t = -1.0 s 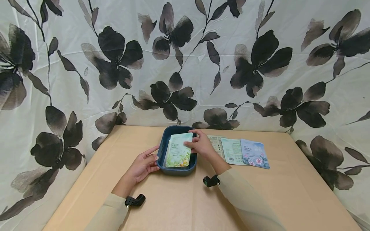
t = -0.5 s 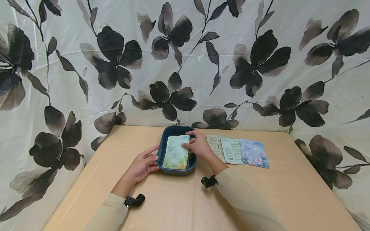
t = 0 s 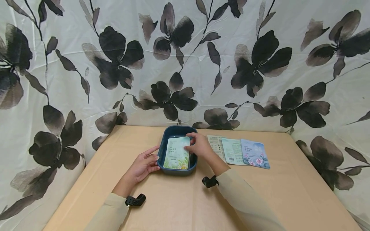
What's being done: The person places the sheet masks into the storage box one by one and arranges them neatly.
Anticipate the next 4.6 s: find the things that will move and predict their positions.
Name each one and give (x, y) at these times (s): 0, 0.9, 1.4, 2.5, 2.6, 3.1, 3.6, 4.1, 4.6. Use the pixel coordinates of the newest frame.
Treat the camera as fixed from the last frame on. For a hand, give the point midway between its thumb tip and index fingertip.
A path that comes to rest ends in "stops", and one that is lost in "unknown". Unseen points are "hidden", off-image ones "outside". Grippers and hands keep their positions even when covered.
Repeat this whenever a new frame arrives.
right hand: (184, 142) (187, 143) (194, 143) (210, 150) (212, 150) (218, 151) (228, 153) (236, 154) (245, 151)

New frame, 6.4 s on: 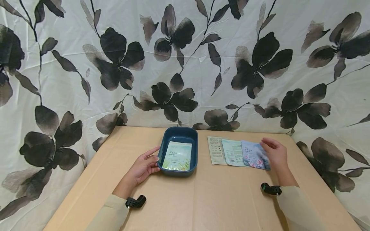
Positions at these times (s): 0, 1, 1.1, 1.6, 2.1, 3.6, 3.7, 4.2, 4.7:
right hand: (262, 141) (263, 146) stops

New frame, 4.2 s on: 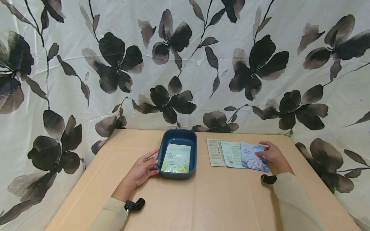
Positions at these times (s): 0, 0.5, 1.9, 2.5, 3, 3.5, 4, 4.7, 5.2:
blue sheet mask packet with pink flowers: (254, 157) (254, 157) (254, 163) (253, 164) (251, 166) (249, 168) (246, 171) (239, 172) (232, 172)
right hand: (259, 148) (259, 148) (262, 154) (261, 155) (260, 156) (257, 157) (254, 160) (247, 159) (240, 158)

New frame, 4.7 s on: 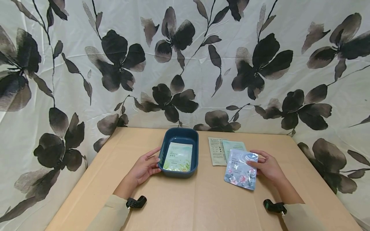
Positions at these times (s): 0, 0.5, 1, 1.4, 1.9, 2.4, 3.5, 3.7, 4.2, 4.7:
blue sheet mask packet with pink flowers: (242, 169) (235, 169) (229, 167) (224, 165) (218, 162) (210, 158) (192, 155) (189, 155) (183, 154) (180, 154)
right hand: (249, 157) (242, 156) (236, 155) (231, 153) (224, 150) (217, 146) (198, 141) (196, 141) (190, 140) (185, 141)

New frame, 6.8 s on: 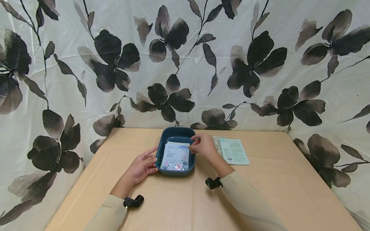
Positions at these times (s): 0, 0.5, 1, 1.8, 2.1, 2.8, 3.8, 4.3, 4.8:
right hand: (189, 143) (202, 145) (213, 148) (227, 149) (232, 148) (240, 143) (237, 144) stops

